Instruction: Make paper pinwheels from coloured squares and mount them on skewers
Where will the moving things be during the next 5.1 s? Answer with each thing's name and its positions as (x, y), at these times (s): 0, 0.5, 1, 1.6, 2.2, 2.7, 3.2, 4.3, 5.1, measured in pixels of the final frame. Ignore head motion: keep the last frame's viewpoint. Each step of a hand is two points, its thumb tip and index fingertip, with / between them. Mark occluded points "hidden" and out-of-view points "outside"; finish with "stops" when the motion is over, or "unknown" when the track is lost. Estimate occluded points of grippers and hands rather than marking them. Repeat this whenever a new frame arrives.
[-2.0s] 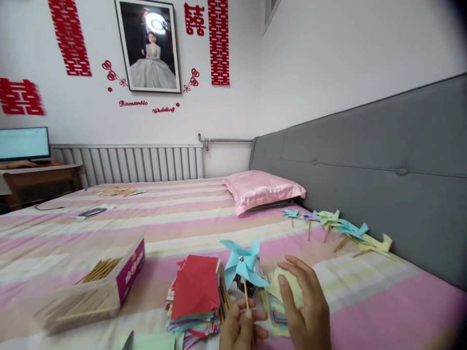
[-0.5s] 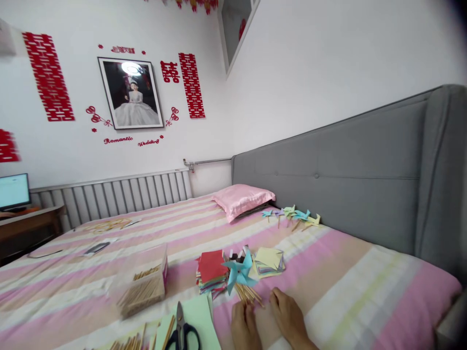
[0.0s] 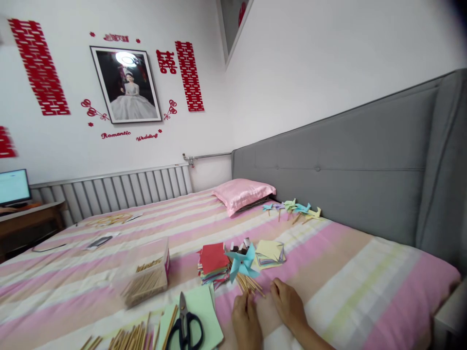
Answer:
light blue paper pinwheel: (242, 262) (243, 262) (244, 262) (244, 261) (244, 259) (246, 258) (244, 258) (251, 261) (249, 261)
right hand: (275, 283)/(272, 293) (270, 276)/(268, 291) (255, 269)/(253, 272) (264, 262)/(261, 274) (239, 283)/(245, 286) (250, 276)/(252, 280) (249, 279)/(249, 281) unknown

